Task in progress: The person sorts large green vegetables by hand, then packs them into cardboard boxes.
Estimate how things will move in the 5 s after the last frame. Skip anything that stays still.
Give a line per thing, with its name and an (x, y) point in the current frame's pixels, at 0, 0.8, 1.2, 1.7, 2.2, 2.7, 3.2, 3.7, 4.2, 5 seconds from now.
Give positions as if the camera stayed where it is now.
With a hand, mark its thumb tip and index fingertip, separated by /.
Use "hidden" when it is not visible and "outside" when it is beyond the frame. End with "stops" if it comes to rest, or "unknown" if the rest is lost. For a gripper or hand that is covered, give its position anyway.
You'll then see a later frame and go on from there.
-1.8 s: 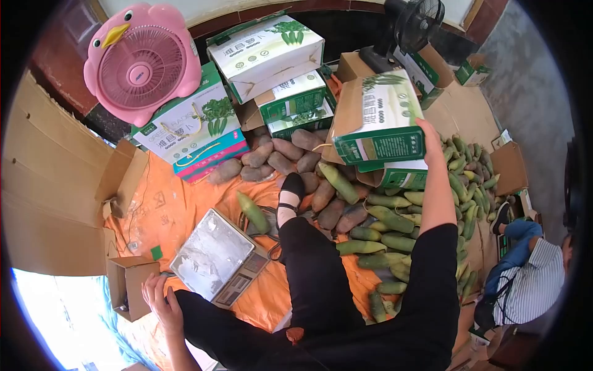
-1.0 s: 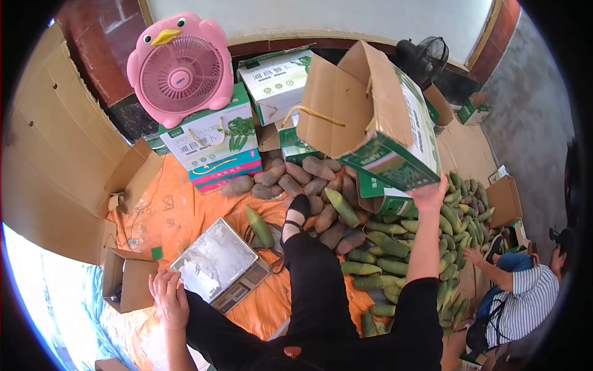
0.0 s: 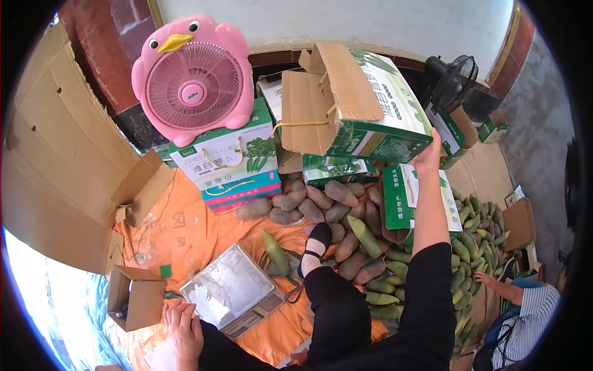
green and white carton with brown flaps: (359, 104) (337, 78) (338, 94) stops
green and white carton with green lid flap: (422, 199) (422, 199) (422, 199) (422, 199) (428, 207) (406, 220) (233, 312) (208, 311) (216, 305) (215, 295)
left hand: (196, 319)/(194, 308) (200, 317)/(197, 305) (198, 319)/(196, 308) (199, 320)/(197, 310) (197, 326)/(193, 315) (189, 338)/(185, 327) (173, 310)/(169, 297) (161, 313)/(164, 310) (172, 325)/(171, 323) (164, 319)/(165, 316)
right hand: (434, 128)/(418, 126) (369, 107)/(384, 108) (375, 183)/(377, 177) (409, 245)/(414, 240) (412, 234)/(414, 233) (457, 242)/(454, 240) (347, 281)/(330, 283) (260, 264)/(259, 264) (351, 274)/(349, 269) (329, 302)/(331, 298)

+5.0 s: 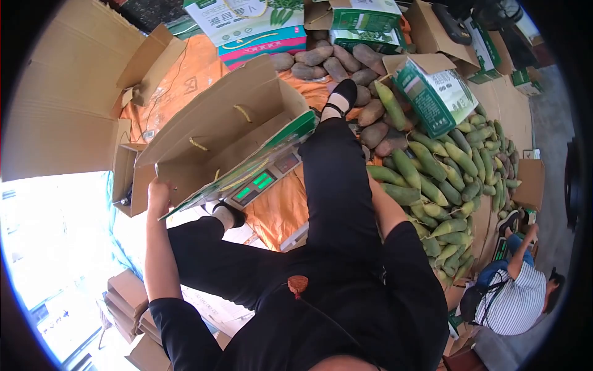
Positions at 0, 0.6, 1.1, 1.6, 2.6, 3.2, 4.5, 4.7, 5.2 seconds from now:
green and white carton with green lid flap: (227, 139) (216, 144) (209, 147) (216, 142) (224, 141) (218, 142) (218, 140) (218, 137) (220, 141)
green radish: hidden (396, 85) (230, 137) hidden hidden hidden hidden hidden hidden
green radish: hidden hidden hidden hidden (410, 196) (411, 85) hidden hidden hidden
right hand: (348, 170)/(348, 167) (413, 116)/(419, 93) (246, 141)/(242, 124) (250, 118)/(243, 102) (408, 185)/(417, 187) (435, 98)/(457, 76) (412, 206)/(412, 206) (417, 205)/(420, 203) (403, 187)/(419, 175)

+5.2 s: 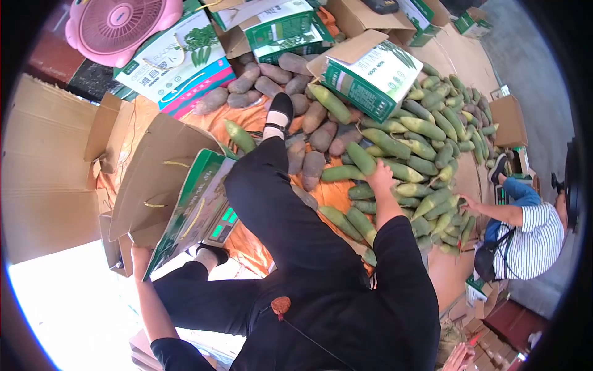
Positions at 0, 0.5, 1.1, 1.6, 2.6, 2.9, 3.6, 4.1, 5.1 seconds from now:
green radish: (361, 158) (352, 144) (152, 192) hidden hidden hidden (208, 169) stops
green radish: (363, 225) (363, 225) hidden hidden (360, 222) (360, 221) (275, 111) (170, 217) hidden
right hand: (365, 179)/(379, 161) (352, 165)/(356, 154) (171, 199)/(163, 180) (145, 230)/(134, 217) (364, 239)/(374, 222) (361, 240)/(375, 223) (287, 141)/(280, 100) (169, 210)/(161, 206) (337, 187)/(336, 178)

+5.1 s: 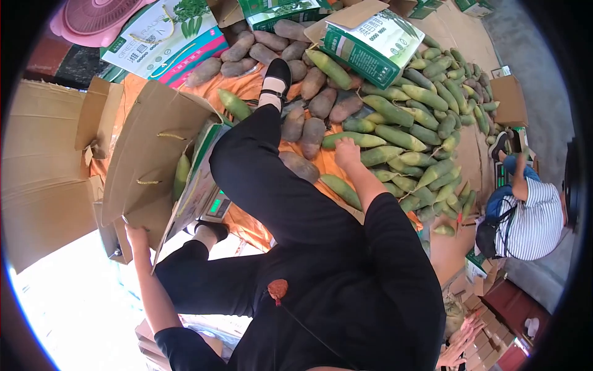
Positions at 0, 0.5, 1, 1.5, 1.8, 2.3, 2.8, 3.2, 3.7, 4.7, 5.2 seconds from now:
long green radish: (355, 140) (359, 144) (356, 143) (332, 60) (215, 49) (209, 153) (209, 153) (209, 153) (209, 153) (209, 153) hidden
green radish: (382, 174) (382, 174) (382, 174) (382, 174) (382, 174) (382, 174) (382, 174) (382, 174) (376, 177) (264, 61) (173, 156)
right hand: (339, 154)/(338, 145) (330, 152)/(326, 141) (336, 154)/(331, 145) (338, 60)/(355, 32) (166, 68)/(177, 9) (214, 91)/(213, 79) (347, 185)/(351, 179) (346, 176)/(347, 171) (352, 182)/(351, 179) (333, 54)/(343, 26) (215, 97)/(216, 70)

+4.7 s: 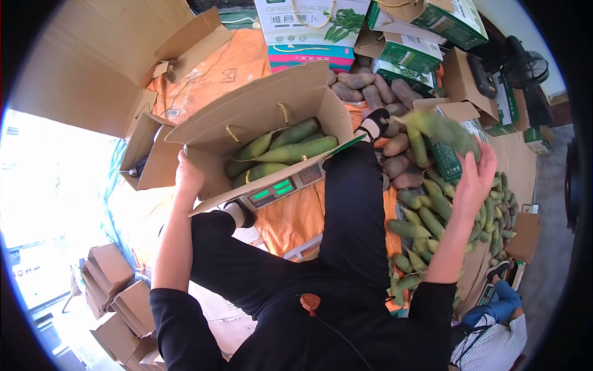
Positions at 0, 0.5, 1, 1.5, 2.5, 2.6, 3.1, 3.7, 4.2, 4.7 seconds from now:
green and white carton with green lid flap: (261, 139) (256, 136) (253, 130) (247, 130) (247, 131) (246, 132) (241, 133) (229, 127) (230, 131) (243, 136)
green radish: (441, 132) (300, 133) stops
green radish: (379, 245) (379, 245) (375, 244) (373, 240) (369, 232) (369, 232) (369, 232) (380, 251) (377, 248) (374, 245)
left hand: (196, 167)/(182, 149) (193, 167)/(183, 148) (198, 162)/(188, 149) (196, 171)/(185, 153) (195, 171)/(184, 152) (196, 171)/(186, 152) (193, 169)/(184, 151) (192, 167)/(186, 147) (187, 167)/(181, 145) (202, 170)/(194, 151)
right hand: (469, 154)/(481, 140) (386, 123)/(395, 103) (371, 232)/(373, 228) (366, 226)/(369, 224) (364, 233)/(365, 230) (366, 234)/(366, 232) (367, 234)/(366, 234) (366, 230)/(365, 227) (375, 218)/(374, 215) (403, 227)/(405, 220)

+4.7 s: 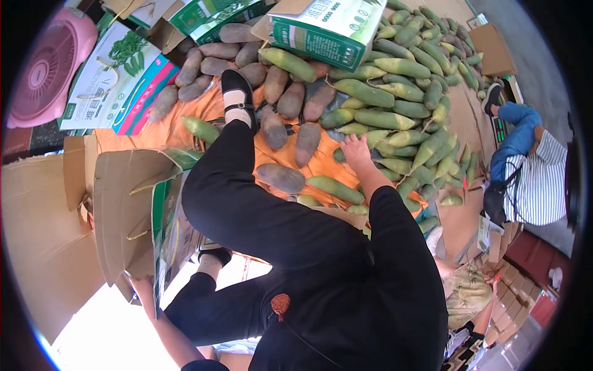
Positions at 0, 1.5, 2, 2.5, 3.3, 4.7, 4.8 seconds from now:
green and white carton with green lid flap: (148, 223) (157, 211) (156, 212) (153, 210) (161, 219) (161, 237) (155, 237)
green radish: (361, 144) (152, 255) hidden hidden (183, 234) stops
green radish: (201, 129) (201, 129) (201, 129) (201, 129) (201, 129) (89, 234) (108, 253)
right hand: (349, 152)/(344, 143) (125, 279)/(101, 260) (312, 120)/(307, 102) (353, 151)/(352, 139) (219, 129)/(219, 120) (109, 220)/(72, 217) (126, 227)/(96, 236)

